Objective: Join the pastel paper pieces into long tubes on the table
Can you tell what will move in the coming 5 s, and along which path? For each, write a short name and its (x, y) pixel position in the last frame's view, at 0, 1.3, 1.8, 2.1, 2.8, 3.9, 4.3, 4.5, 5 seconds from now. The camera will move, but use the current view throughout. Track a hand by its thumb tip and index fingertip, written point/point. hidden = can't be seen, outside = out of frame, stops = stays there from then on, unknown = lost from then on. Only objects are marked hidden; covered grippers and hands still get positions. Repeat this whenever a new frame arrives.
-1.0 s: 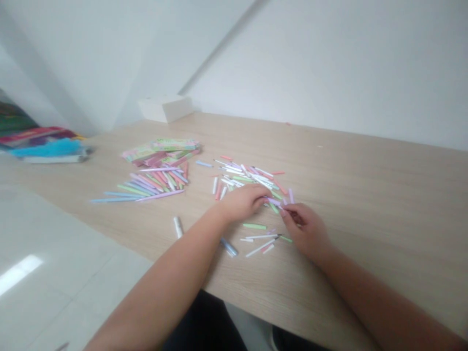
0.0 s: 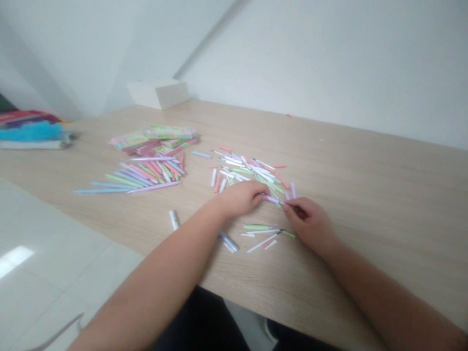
purple pen rear barrel: (271, 199) (270, 177) (280, 203) hidden hidden hidden hidden hidden (283, 201)
white pen refill: hidden hidden (219, 153) (219, 153) hidden (228, 162) (222, 162) (233, 147) hidden
short purple pen cap: (284, 204) (305, 202) hidden hidden hidden (243, 151) stops
left hand: (266, 198)/(270, 199) (269, 181)/(278, 165) (277, 208)/(293, 199) (277, 215)/(295, 204) (277, 217)/(290, 207) (276, 220)/(292, 206) (276, 211)/(289, 204) (275, 203)/(283, 196) (292, 205)/(296, 201)
right hand: (284, 206)/(282, 206) (308, 187)/(307, 183) (248, 152)/(246, 152) (227, 161)/(230, 158) (222, 162)/(222, 161) (234, 170)/(235, 172) (230, 171)/(232, 171) (237, 156)/(240, 159) unknown

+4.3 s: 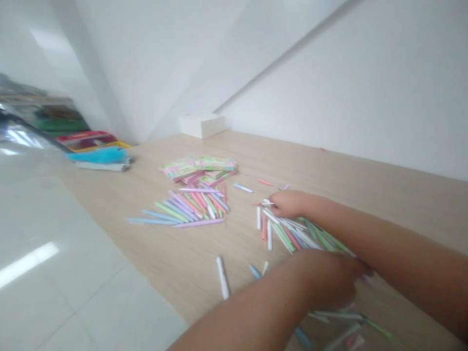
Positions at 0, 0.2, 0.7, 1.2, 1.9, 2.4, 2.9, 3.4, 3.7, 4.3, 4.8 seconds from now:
purple pen rear barrel: hidden hidden (363, 274) (342, 261) (340, 257) (328, 242) (323, 238) stops
white pen refill: (268, 202) (284, 188) hidden hidden (384, 294) (389, 288) (386, 290) (384, 293) (387, 292) (380, 291) (381, 292)
left hand: (357, 289)/(370, 278) (357, 278)/(361, 265) (386, 287)/(383, 278) (376, 288)/(371, 284) (365, 269)/(356, 272) (346, 249)/(338, 253) (342, 246)/(337, 249) (342, 248)/(337, 251) (340, 246)/(335, 249) stops
right hand: (274, 211)/(275, 211) (286, 198)/(287, 200) unknown

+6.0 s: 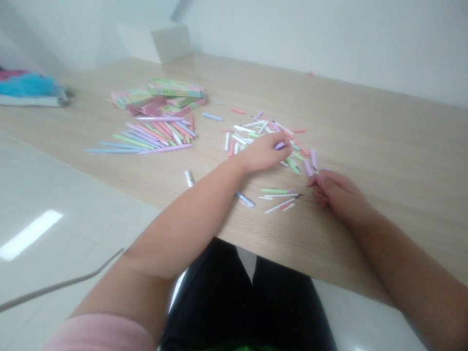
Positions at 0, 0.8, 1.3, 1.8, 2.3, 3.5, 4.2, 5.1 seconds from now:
purple pen rear barrel: (279, 145) (279, 147) (280, 151) (281, 154) (281, 157) (287, 171) hidden hidden
white pen refill: (317, 172) (310, 175) (306, 177) (305, 174) (303, 174) (322, 173) (311, 155) (305, 166)
purple tapered pen barrel: (309, 168) (309, 168) (309, 168) (309, 168) (309, 168) (309, 168) (308, 166) (329, 176)
left hand: (290, 150)/(288, 154) (292, 151)/(289, 155) (296, 155)/(291, 161) (297, 159)/(291, 166) (297, 163)/(291, 169) (302, 192)/(310, 169) (312, 156)/(300, 173) (303, 167)/(284, 177)

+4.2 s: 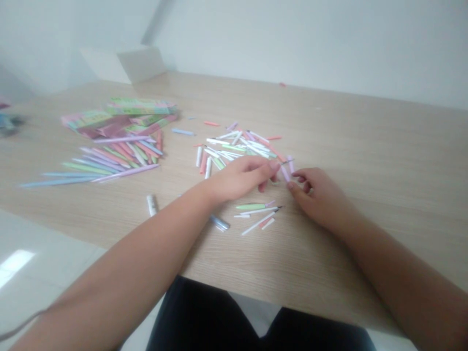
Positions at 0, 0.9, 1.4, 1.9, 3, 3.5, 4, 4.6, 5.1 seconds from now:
white pen refill: (281, 164) (278, 176) (277, 177) (272, 184) hidden hidden hidden hidden hidden
purple tapered pen barrel: (285, 174) (306, 183) (316, 176) (292, 186) (283, 190) (281, 192) (284, 189) (280, 190) (278, 192)
left hand: (281, 166)/(274, 185) (276, 177)/(259, 190) (278, 179)/(260, 191) (279, 175)/(264, 194) (280, 171)/(261, 197) (281, 172)/(263, 198) (281, 178)/(266, 195) (281, 170)/(263, 196) (283, 177)/(266, 197)
right hand: (290, 183)/(292, 176) (296, 189)/(300, 189) (303, 178)/(306, 176) (286, 188)/(285, 185) (279, 191)/(276, 194) (277, 193)/(273, 197) (280, 193)/(277, 186) (285, 187)/(283, 194) (280, 191)/(287, 204)

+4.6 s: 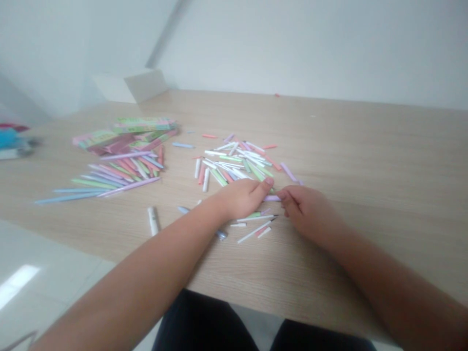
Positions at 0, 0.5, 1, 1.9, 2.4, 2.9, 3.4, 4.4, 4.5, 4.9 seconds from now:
purple tapered pen barrel: (276, 198) (274, 200) (273, 198) (271, 199) (282, 192) (283, 194) (280, 196) (279, 195) (278, 196) (286, 194)
left hand: (274, 179)/(260, 205) (277, 186)/(263, 205) (274, 185)/(260, 206) (274, 181)/(260, 206) (265, 202)/(268, 196) (267, 196)/(266, 198) (266, 196)/(268, 199) (270, 195)/(273, 197) stops
right hand: (280, 195)/(279, 201) (275, 199)/(284, 212) (279, 197)/(281, 208) (277, 199)/(281, 210) (284, 192)/(283, 196) (285, 195)/(281, 195) (281, 197)/(278, 200) (285, 197)/(284, 204) (284, 196)/(285, 206) (283, 196)/(279, 195)

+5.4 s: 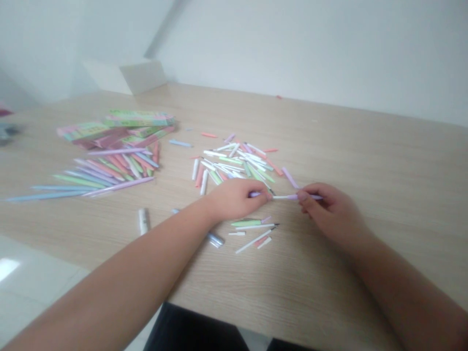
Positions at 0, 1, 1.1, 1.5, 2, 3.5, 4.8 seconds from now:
purple pen rear barrel: (255, 194) (264, 196) (263, 196) (256, 190) (255, 188) (245, 176) (245, 182)
white pen refill: (279, 197) (277, 200) (277, 201) (281, 190) (278, 188) (265, 172) (264, 185)
purple tapered pen barrel: (303, 197) (299, 201) (299, 201) (325, 188) (319, 190) hidden hidden
left hand: (268, 196)/(266, 200) (268, 200)/(267, 205) (269, 201)/(266, 207) (258, 193)/(257, 199) (259, 191)/(255, 198) (252, 179)/(247, 184) (243, 184)/(241, 188)
right hand: (299, 193)/(299, 199) (292, 199)/(294, 203) (293, 200)/(294, 203) (317, 186)/(321, 189) (317, 187)/(314, 190) (277, 191)/(274, 194) (286, 189)/(281, 174)

